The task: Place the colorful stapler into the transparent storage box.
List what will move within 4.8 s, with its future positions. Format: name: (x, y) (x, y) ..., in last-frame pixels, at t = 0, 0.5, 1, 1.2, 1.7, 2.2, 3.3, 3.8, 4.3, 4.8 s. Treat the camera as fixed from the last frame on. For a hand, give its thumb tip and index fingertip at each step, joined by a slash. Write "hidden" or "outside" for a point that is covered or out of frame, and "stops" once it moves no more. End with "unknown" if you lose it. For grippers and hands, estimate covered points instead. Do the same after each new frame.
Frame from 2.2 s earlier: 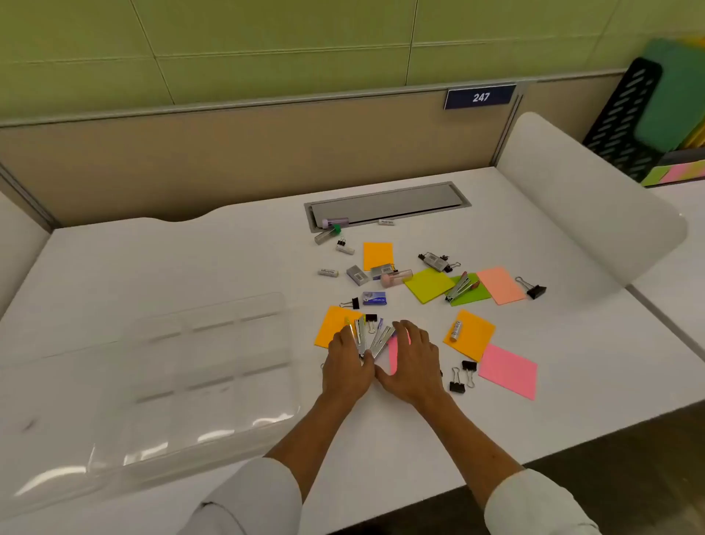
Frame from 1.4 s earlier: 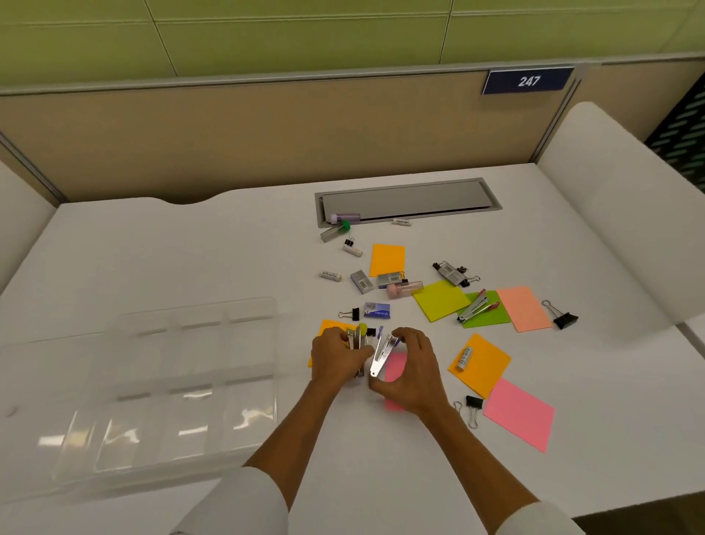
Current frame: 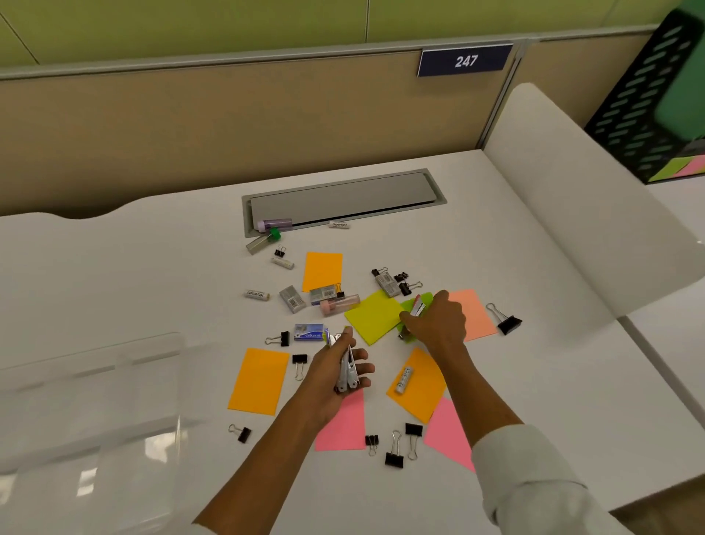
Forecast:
yellow-tipped stapler: (342, 370) (331, 372) (312, 353) (286, 371) (151, 411) outside outside (3, 424) stops
blue-tipped stapler: (351, 368) (340, 367) (324, 365) (299, 380) (168, 420) outside outside outside stops
pink-tipped stapler: (413, 317) (376, 364) (334, 375) (311, 392) (169, 423) outside outside outside outside (27, 418)
left hand: (351, 332)/(359, 344) (335, 329)/(346, 340) (339, 367)/(306, 352) (324, 397)/(275, 347) (173, 430)/(112, 361) outside outside outside outside outside
right hand: (401, 314)/(433, 309) (383, 338)/(364, 329) (354, 341)/(306, 347) (322, 353)/(291, 353) (131, 433)/(136, 407) outside outside/(23, 366) outside/(25, 369) outside/(9, 433) (6, 444)/(39, 400)

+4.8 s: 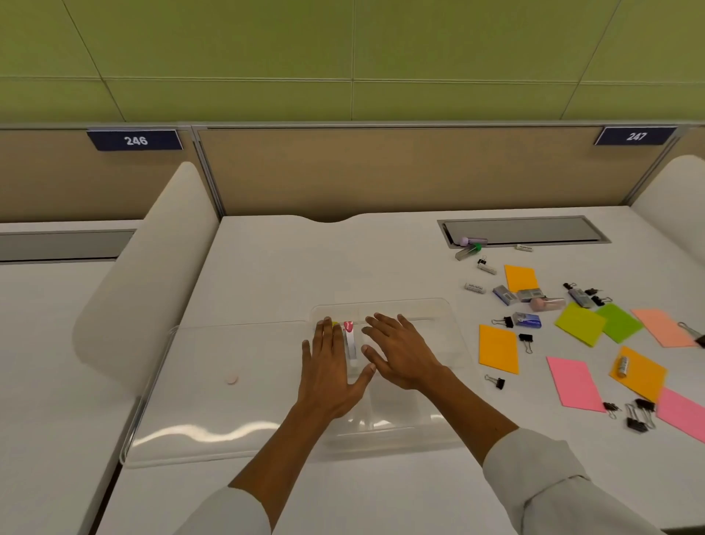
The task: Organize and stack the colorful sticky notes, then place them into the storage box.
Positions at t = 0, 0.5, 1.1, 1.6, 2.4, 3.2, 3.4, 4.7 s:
orange sticky note pad: (498, 349) (498, 349) (498, 349) (507, 339) (588, 348) (658, 396) (662, 392) (670, 418)
pink sticky note pad: (575, 383) (575, 383) (575, 383) (575, 383) hidden (584, 381) (586, 379) (679, 392)
left hand: (371, 363)/(336, 322) (464, 356)/(434, 311) (541, 368)/(517, 330) (524, 357)/(508, 356) (613, 375)/(594, 374) (575, 409)/(563, 349) (586, 414)/(567, 353) (666, 375)/(665, 356)
right hand: (365, 346)/(363, 327) (457, 342)/(455, 323) (563, 371)/(556, 351) (562, 373)/(557, 351) (643, 348)/(571, 334) outside/(643, 370) outside/(640, 366) (702, 376)/(650, 368)

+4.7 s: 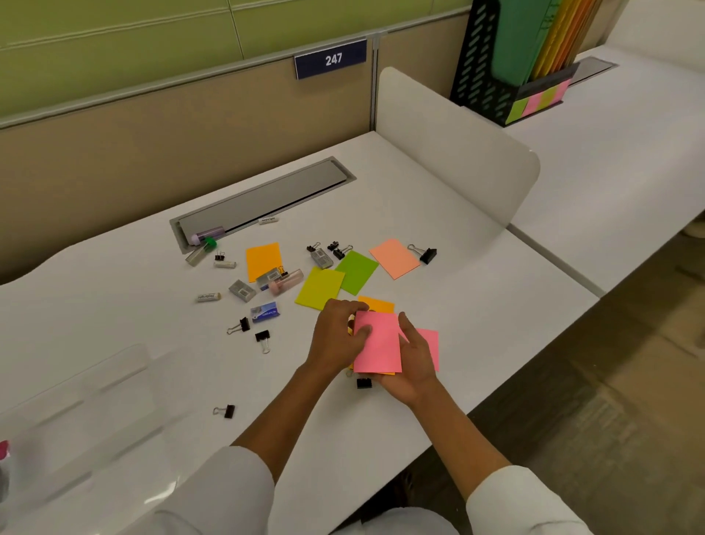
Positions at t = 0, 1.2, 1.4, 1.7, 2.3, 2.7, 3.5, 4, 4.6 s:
orange sticky note pad: (374, 373) (446, 349) (445, 347) (446, 361) hidden hidden hidden hidden hidden
pink sticky note pad: (378, 342) (470, 335) (468, 333) (453, 334) hidden hidden hidden hidden hidden
pink sticky note pad: (427, 347) (419, 338) (412, 333) (413, 308) (423, 334) (426, 339) (420, 336) (435, 331) (454, 309)
orange sticky note pad: (377, 306) (377, 306) (377, 306) (377, 306) (377, 306) (381, 322) (380, 294) (419, 321) (439, 317)
left hand: (368, 328)/(367, 307) (420, 354)/(411, 329) (412, 324)/(406, 323) (414, 300)/(403, 283) (427, 326)/(404, 303) (376, 336)/(355, 322) (359, 296)/(361, 300) (399, 317)/(394, 321) (404, 281)/(390, 272)
right hand: (392, 317)/(364, 321) (514, 313)/(461, 310) (514, 311)/(462, 308) (493, 311)/(444, 309) (451, 311)/(417, 311) (460, 315)/(421, 313) (459, 311)/(415, 312) (440, 303)/(409, 305) (449, 301)/(428, 304)

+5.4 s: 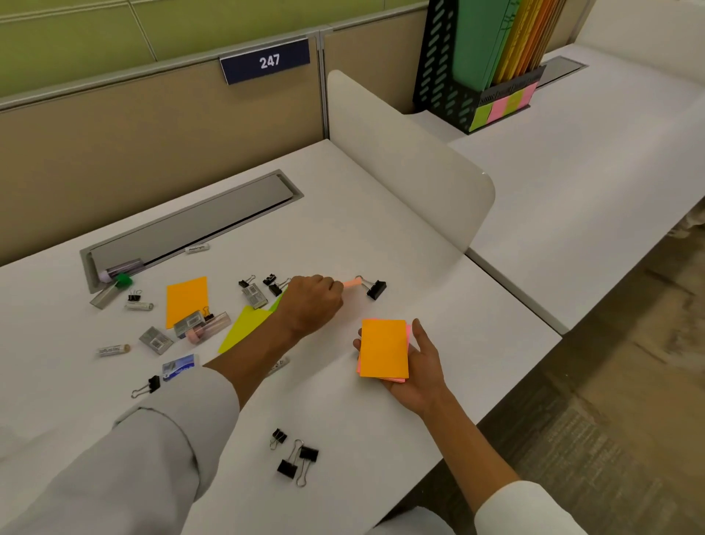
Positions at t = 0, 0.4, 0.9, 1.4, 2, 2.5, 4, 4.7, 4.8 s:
orange sticky note pad: (383, 349) (372, 384) (298, 460) (257, 396) (201, 404) hidden hidden hidden hidden
peach sticky note pad: (350, 283) (360, 323) (340, 358) (346, 353) (314, 350) (294, 361) (308, 407) (326, 398) (329, 398)
yellow-green sticky note pad: (245, 327) (245, 327) (245, 327) (261, 322) (237, 304) hidden (306, 371) (303, 396) (306, 396)
yellow-green sticky note pad: hidden hidden hidden hidden (143, 395) (143, 395) (183, 349) (255, 399) (261, 398)
left hand: (324, 302)/(320, 306) (344, 341)/(338, 347) (319, 357)/(305, 363) (274, 335)/(254, 331) (226, 322)/(220, 336) (267, 338)/(257, 348) (224, 348)/(217, 358) (276, 380)/(273, 390) (282, 381)/(275, 390)
right hand: (409, 320)/(368, 329) (402, 313)/(356, 320) (348, 340)/(333, 343) (351, 336)/(337, 335) (332, 322)/(305, 328) (318, 329)/(279, 336) (338, 344)/(299, 344) (330, 338)/(293, 340) (329, 339)/(297, 340)

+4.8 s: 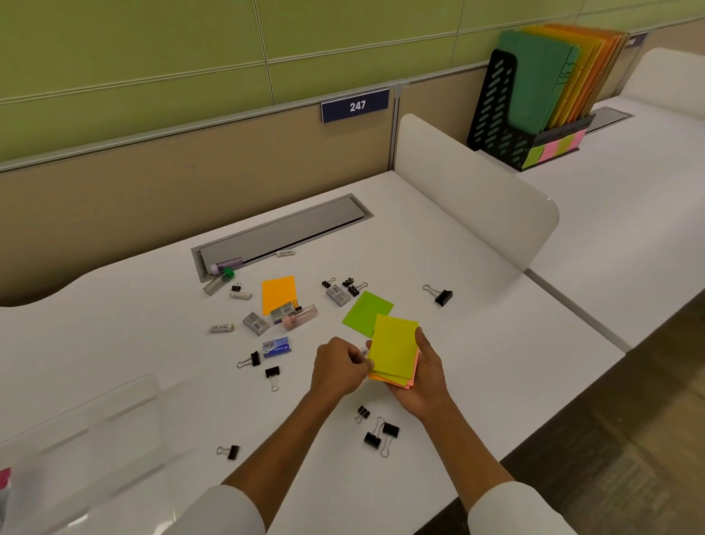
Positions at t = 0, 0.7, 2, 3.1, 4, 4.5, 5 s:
yellow-green sticky note pad: (394, 345) (404, 332) (402, 370) (315, 311) (328, 330) hidden hidden
green sticky note pad: (367, 312) (368, 313) (395, 341) (352, 318) (345, 320) (347, 389) (307, 428)
orange sticky note pad: (279, 293) (279, 293) (279, 293) (280, 289) (298, 273) (345, 355) (300, 390)
left hand: (371, 362)/(364, 370) (359, 326)/(344, 315) (382, 362)/(359, 354) (288, 290)/(263, 289) (292, 280)/(279, 272) (341, 354)/(314, 345) (265, 387)/(270, 393)
right hand: (413, 329)/(380, 331) (419, 327)/(397, 327) (415, 320)/(382, 323) (372, 294)/(341, 302) (369, 295)/(334, 302) (345, 346)/(340, 349) (293, 384)/(292, 382)

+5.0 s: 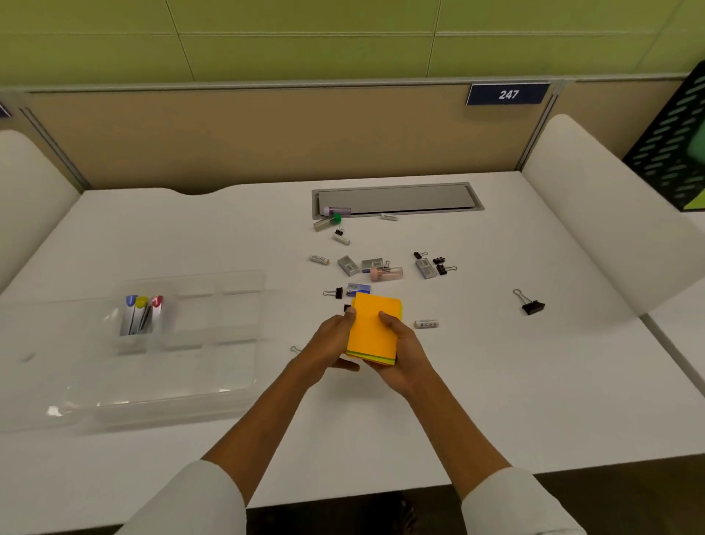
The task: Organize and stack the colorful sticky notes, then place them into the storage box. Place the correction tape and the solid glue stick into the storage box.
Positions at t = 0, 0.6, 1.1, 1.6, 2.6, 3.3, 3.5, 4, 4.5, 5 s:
orange sticky note pad: (374, 325) (243, 336) (184, 319) (185, 309) (187, 301) (195, 313) stops
left hand: (350, 310)/(348, 319) (219, 325)/(230, 329) (166, 312)/(169, 315) (159, 295)/(173, 303) (174, 363)/(146, 314) (173, 367)/(148, 316) (171, 367)/(146, 314) (181, 356)/(166, 301) (284, 353)/(271, 291) (372, 346)/(350, 303)
right hand: (371, 318)/(369, 319) (240, 326)/(261, 316) (171, 364)/(180, 283) (182, 343)/(175, 279) (183, 328)/(183, 274) (185, 334)/(190, 280) (183, 334)/(192, 286) (194, 324)/(210, 290) (282, 323)/(300, 302) (379, 337)/(387, 318)

